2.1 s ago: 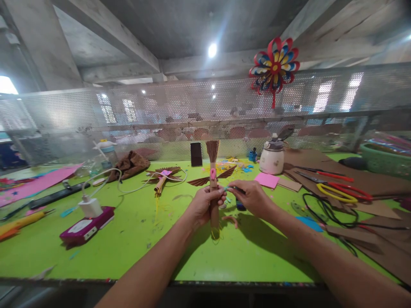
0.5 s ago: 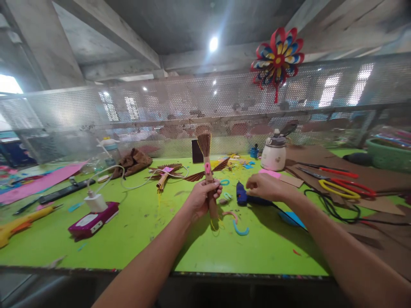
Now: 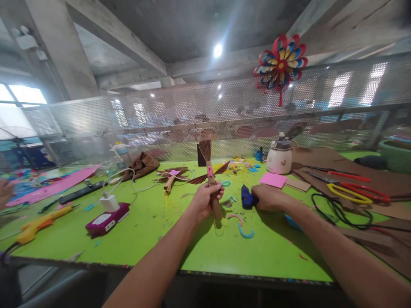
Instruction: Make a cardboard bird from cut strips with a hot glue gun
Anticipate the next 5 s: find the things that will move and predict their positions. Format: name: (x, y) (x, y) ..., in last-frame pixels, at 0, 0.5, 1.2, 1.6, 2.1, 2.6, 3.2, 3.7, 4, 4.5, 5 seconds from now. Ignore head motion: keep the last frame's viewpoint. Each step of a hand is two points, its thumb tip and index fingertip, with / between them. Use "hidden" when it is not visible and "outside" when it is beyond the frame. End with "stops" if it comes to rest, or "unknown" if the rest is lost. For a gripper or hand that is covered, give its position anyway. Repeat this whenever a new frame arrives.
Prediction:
dark blue hot glue gun: (249, 199) (265, 163) (240, 175) (241, 175) (241, 175) (242, 174) (242, 174) (242, 175) (244, 173) stops
right hand: (261, 204)/(256, 200) (264, 169)/(259, 173) (248, 171)/(243, 186) (247, 172)/(243, 185) (247, 172)/(247, 185) (247, 172)/(249, 185) (247, 171)/(246, 184) (247, 172)/(243, 184) (248, 171)/(246, 184) (248, 172)/(249, 186) (247, 172)/(251, 187)

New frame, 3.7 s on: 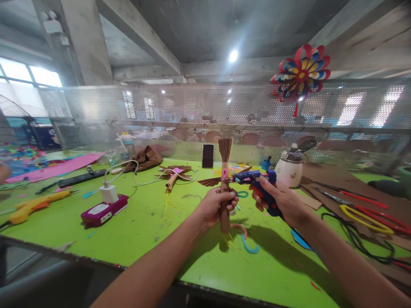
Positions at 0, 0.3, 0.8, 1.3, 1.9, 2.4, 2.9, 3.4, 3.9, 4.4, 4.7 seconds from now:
brown cardboard bird body with fringed tail: (225, 186) (225, 185) (225, 186) (224, 185) (224, 185) (225, 185) (217, 181) (215, 180) (217, 180) (222, 186) (226, 187)
dark blue hot glue gun: (259, 182) (261, 180) (262, 181) (262, 180) (261, 181) (261, 182) (272, 176) (254, 199) (255, 205) (265, 210) (265, 210)
small teal looped strip: (242, 194) (243, 195) (242, 194) (242, 194) (242, 193) (242, 193) (233, 186) (230, 184) (233, 186) (238, 193) (241, 195)
left hand: (236, 196)/(234, 195) (237, 198)/(234, 196) (236, 198)/(234, 196) (236, 196)/(233, 195) (236, 196)/(234, 195) (236, 196)/(234, 195) (228, 190)/(226, 188) (225, 187)/(225, 186) (228, 189)/(226, 187) (234, 195)/(233, 193) (237, 198)/(236, 195)
right hand: (261, 180)/(254, 192) (262, 178)/(258, 192) (262, 180)/(261, 195) (262, 180)/(263, 197) (262, 181)/(263, 199) (260, 181)/(260, 200) (271, 175)/(267, 189) (253, 205)/(254, 199) (265, 211)/(256, 203) (244, 201)/(238, 189) (244, 200)/(237, 195)

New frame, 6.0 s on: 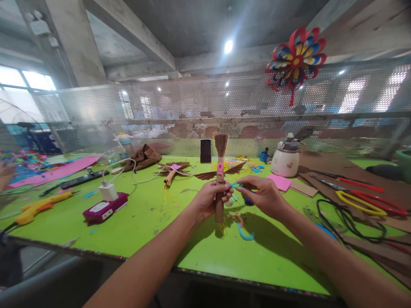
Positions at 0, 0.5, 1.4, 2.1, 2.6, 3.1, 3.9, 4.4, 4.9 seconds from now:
brown cardboard bird body with fringed tail: (220, 179) (228, 183) (230, 184) stops
left hand: (231, 188)/(230, 187) (236, 193)/(239, 193) (240, 196)/(241, 197) (235, 185)/(242, 194) (230, 179)/(240, 196) (232, 184)/(241, 195) (229, 182)/(239, 192) (229, 182)/(240, 193) (230, 183)/(240, 196)
right hand: (239, 189)/(236, 185) (241, 186)/(237, 181) (240, 186)/(236, 182) (241, 185)/(235, 184) (240, 188)/(235, 191) (241, 188)/(241, 195) (241, 185)/(236, 181) (239, 186)/(236, 185) (238, 189)/(236, 186)

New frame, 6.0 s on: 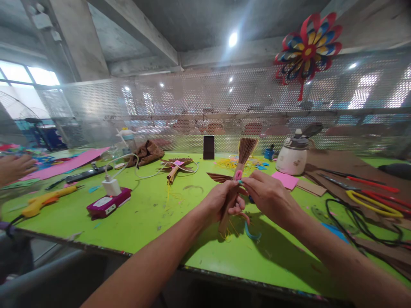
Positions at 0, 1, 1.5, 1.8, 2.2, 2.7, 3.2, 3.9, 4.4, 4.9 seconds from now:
brown cardboard bird body with fringed tail: (235, 185) (234, 186) (228, 182) (227, 182) (228, 181) (226, 182) (227, 182) (227, 180) (222, 174) (220, 176)
small teal looped strip: (240, 182) (239, 182) (235, 175) (234, 175) (234, 174) (233, 172) (235, 172) (233, 171) (227, 170) (225, 170)
left hand: (237, 183)/(246, 194) (235, 183)/(245, 194) (229, 176)/(242, 187) (228, 175)/(241, 184) (227, 174)/(238, 183) (228, 173)/(236, 182) (231, 173)/(238, 180) (230, 187)/(236, 180) (227, 183)/(231, 185) (225, 180)/(227, 179)
right hand: (244, 187)/(243, 189) (243, 186)/(240, 186) (250, 180)/(246, 180) (245, 181)/(244, 186) (245, 181)/(245, 188) (244, 184)/(245, 192) (247, 178)/(248, 186) (248, 182)/(245, 185) (251, 180)/(245, 182) (245, 184)/(246, 192)

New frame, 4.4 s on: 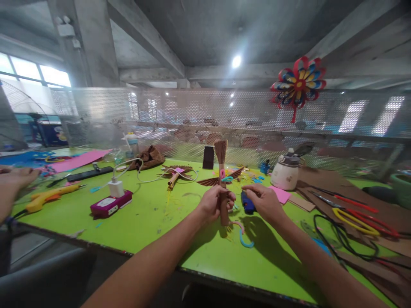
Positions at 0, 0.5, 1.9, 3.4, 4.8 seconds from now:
brown cardboard bird body with fringed tail: (223, 183) (220, 185) (217, 183) (208, 185) (214, 180)
small teal looped strip: (227, 180) (225, 180) (222, 179) (211, 179) (218, 177)
left hand: (227, 192)/(230, 194) (225, 189)/(227, 188) (226, 194)/(225, 187) (216, 191)/(213, 187) (223, 189)/(220, 188)
right hand: (248, 191)/(242, 193) (243, 194)/(243, 202) (245, 219)/(249, 226) (355, 159)/(350, 175) (243, 225)/(248, 227)

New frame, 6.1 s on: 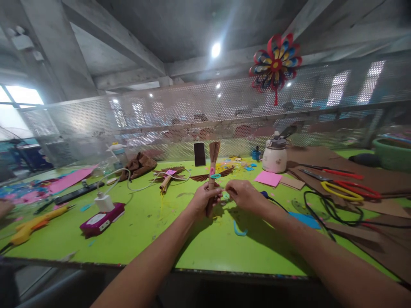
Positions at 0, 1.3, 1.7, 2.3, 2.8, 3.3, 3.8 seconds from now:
brown cardboard bird body with fringed tail: (212, 179) (208, 173) (209, 174) (207, 176) (201, 177) (204, 177) (205, 179)
small teal looped strip: (216, 175) (213, 171) (214, 173) (212, 173) (203, 172) (207, 173) (208, 175)
tan curved strip: (224, 190) (222, 183) (222, 184) (223, 183) (224, 201) (225, 206) (225, 206)
left hand: (222, 191)/(218, 188) (223, 188)/(217, 181) (223, 190)/(218, 184) (220, 186)/(217, 184) (212, 182)/(209, 183) (215, 183)/(213, 184) (216, 185)/(213, 186)
right hand: (229, 191)/(228, 194) (222, 187)/(227, 194) (222, 189)/(226, 195) (224, 184)/(229, 192) (227, 202)/(235, 210) (242, 209)/(238, 212) (243, 223)/(242, 229)

